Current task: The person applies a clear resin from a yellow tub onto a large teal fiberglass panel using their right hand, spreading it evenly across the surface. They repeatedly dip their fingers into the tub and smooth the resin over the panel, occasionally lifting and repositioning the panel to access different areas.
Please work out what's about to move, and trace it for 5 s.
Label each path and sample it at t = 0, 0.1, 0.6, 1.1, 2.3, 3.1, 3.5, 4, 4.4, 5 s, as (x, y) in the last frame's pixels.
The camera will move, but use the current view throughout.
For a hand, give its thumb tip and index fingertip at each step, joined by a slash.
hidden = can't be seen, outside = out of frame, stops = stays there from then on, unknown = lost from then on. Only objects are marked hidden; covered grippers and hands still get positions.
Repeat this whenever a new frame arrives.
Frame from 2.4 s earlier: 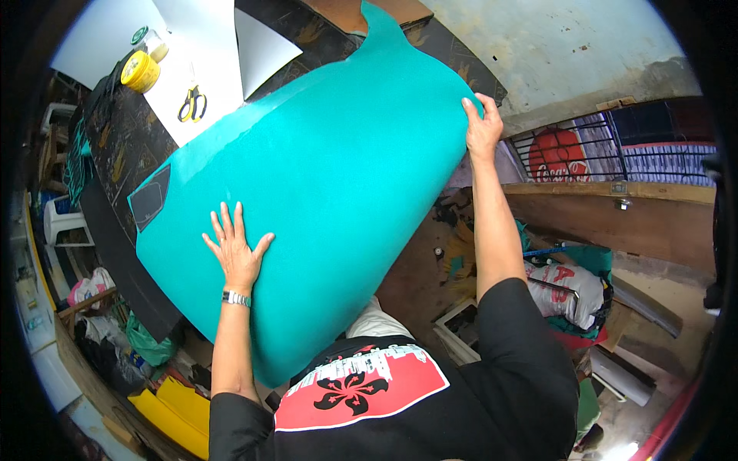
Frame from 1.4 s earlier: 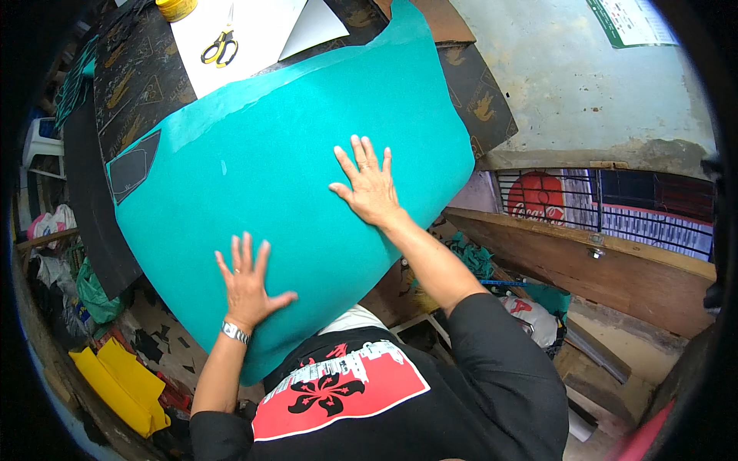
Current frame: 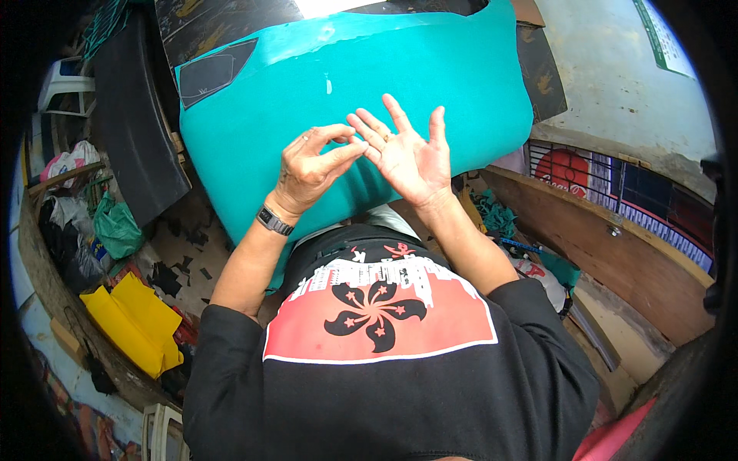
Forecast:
yellow resin tub: outside outside outside outside outside (336, 75) (323, 83) (331, 80) stops
yellow tub lid: hidden hidden hidden hidden outside (339, 42) (329, 30) (325, 43) (321, 49) (324, 58)
left hand: (353, 156)/(361, 145) (348, 158)/(352, 147) (231, 239)/(204, 217) (328, 112)/(327, 93) outside (351, 101)/(309, 53) (343, 95)/(312, 63) (347, 92)/(316, 61) (354, 93)/(320, 58) (360, 100)/(321, 61)
right hand: (448, 108)/(385, 94) (438, 109)/(377, 97) (404, 167)/(387, 160) (360, 107)/(357, 76) (373, 128)/(371, 98) (376, 87)/(380, 62) (305, 102)/(296, 56) (329, 94)/(308, 55) (334, 99)/(306, 57) (346, 97)/(304, 70)

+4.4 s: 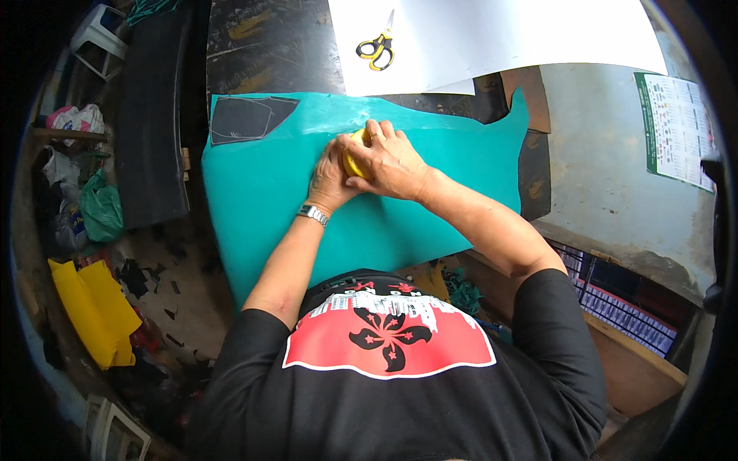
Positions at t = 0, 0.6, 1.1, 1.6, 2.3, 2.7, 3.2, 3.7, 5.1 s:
yellow resin tub: (357, 160) (358, 167) (359, 166) (349, 184) (274, 336) (282, 348) (279, 346) (274, 342) (282, 193)
yellow tub lid: (366, 150) (364, 153) (365, 154) (377, 164) (282, 317) (290, 318) (291, 310) (287, 302) (301, 56)
left hand: (370, 176)/(350, 134) (374, 183)/(350, 137) (372, 182)/(352, 136) (344, 196)/(320, 151) (300, 352)/(274, 301) (316, 345)/(281, 299) (315, 340)/(276, 294) (315, 336)/(276, 287) (317, 224)/(278, 163)
right hand: (354, 182)/(341, 136) (364, 182)/(335, 147) (367, 185)/(336, 150) (353, 169)/(373, 136) (298, 347)/(262, 303) (311, 340)/(266, 313) (315, 334)/(263, 312) (308, 324)/(260, 309) (308, 57)/(337, 22)

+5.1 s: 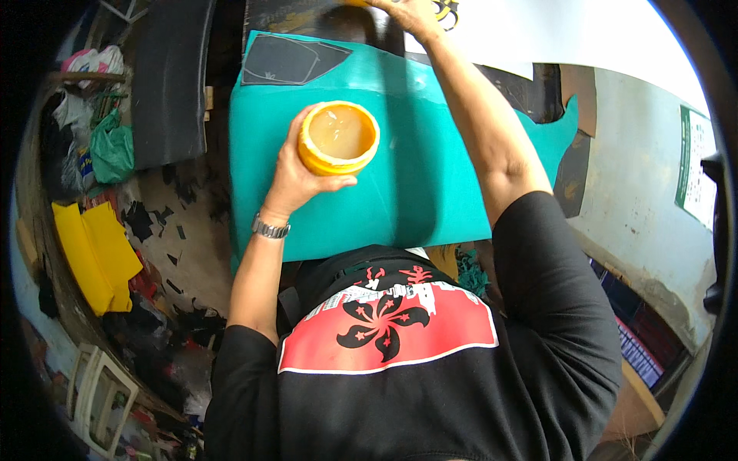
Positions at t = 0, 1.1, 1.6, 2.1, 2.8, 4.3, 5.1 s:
yellow resin tub: (338, 139) (369, 137) (353, 127) (341, 112) (449, 153) stops
yellow tub lid: (356, 2) outside stops
left hand: (355, 182)/(319, 109) (383, 170)/(346, 103) (369, 161)/(331, 100) (361, 144)/(321, 86) (444, 180)/(450, 122) (448, 180)/(448, 119) (449, 182)/(443, 117)
right hand: (366, 3)/outside outside (472, 173)/(495, 161) (450, 311)/(469, 287) (507, 271)/(487, 241) (554, 137)/(538, 121) (523, 136)/(545, 125)

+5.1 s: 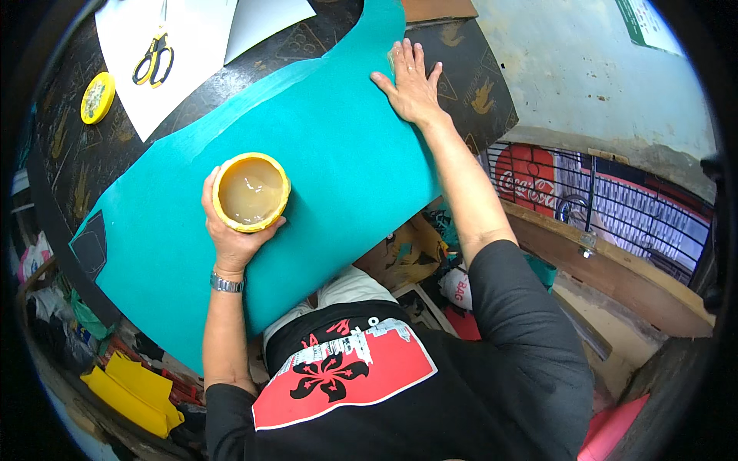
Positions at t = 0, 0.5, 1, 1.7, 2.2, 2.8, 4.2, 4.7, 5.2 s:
yellow resin tub: (250, 192) (174, 263) (173, 299) (173, 312) (167, 320) (165, 320) (163, 326) (171, 318) (204, 284)
left hand: (283, 218)/(216, 169) (208, 272)/(163, 257) (204, 305)/(146, 297) (204, 322)/(150, 307) (196, 327)/(150, 315) (194, 328)/(150, 314) (189, 329)/(149, 321) (202, 319)/(145, 319) (230, 292)/(167, 277)
right hand: (372, 78)/(398, 43) (343, 100)/(348, 54) (283, 146)/(283, 90) (162, 252)/(157, 188) (168, 236)/(162, 185) (144, 294)/(121, 258) (142, 287)/(118, 290) (200, 278)/(179, 264) (244, 321)/(218, 287)

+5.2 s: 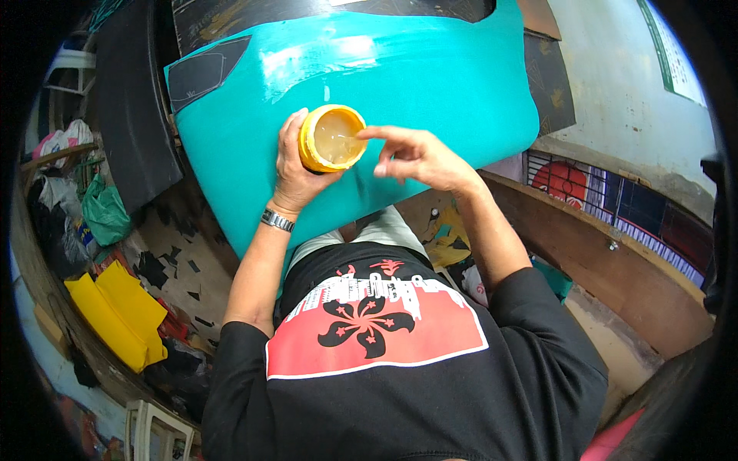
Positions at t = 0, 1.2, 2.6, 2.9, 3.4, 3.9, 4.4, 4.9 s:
yellow resin tub: (332, 139) (389, 109) (294, 182) (361, 152) (397, 121) (395, 133) (383, 133) (374, 130)
left hand: (346, 164)/(302, 112) (404, 141)/(369, 80) (323, 206)/(260, 165) (363, 173)/(343, 122) (408, 151)/(378, 92) (407, 162)/(378, 104) (401, 163)/(362, 107) (396, 158)/(350, 110)
right hand: (378, 174)/(359, 138) (495, 76)/(516, 72) (344, 109)/(325, 87) (388, 201)/(372, 132) (505, 136)/(471, 178) (509, 95)/(512, 86) (497, 132)/(523, 122) unknown

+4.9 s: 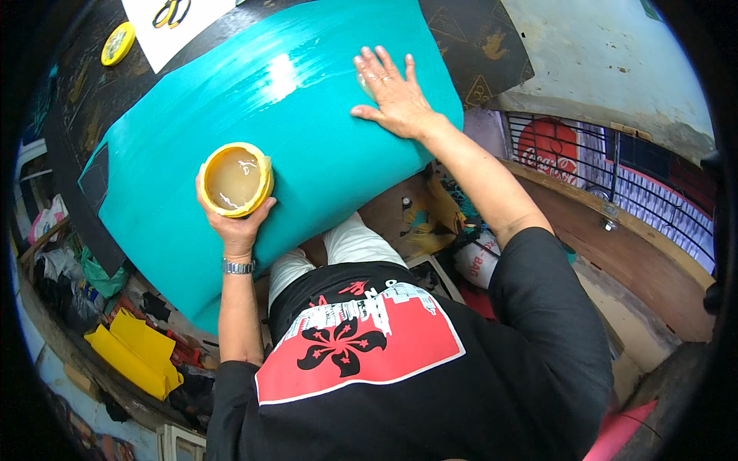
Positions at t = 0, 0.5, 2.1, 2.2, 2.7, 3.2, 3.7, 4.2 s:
yellow resin tub: (236, 180) (177, 281) (215, 224) (213, 223) (211, 217) (185, 240) (158, 283) (169, 270)
left hand: (271, 198)/(205, 170) (202, 289)/(163, 277) (248, 233)/(182, 217) (248, 233)/(183, 216) (243, 228)/(181, 213) (218, 246)/(170, 237) (184, 287)/(148, 280) (196, 277)/(156, 269)

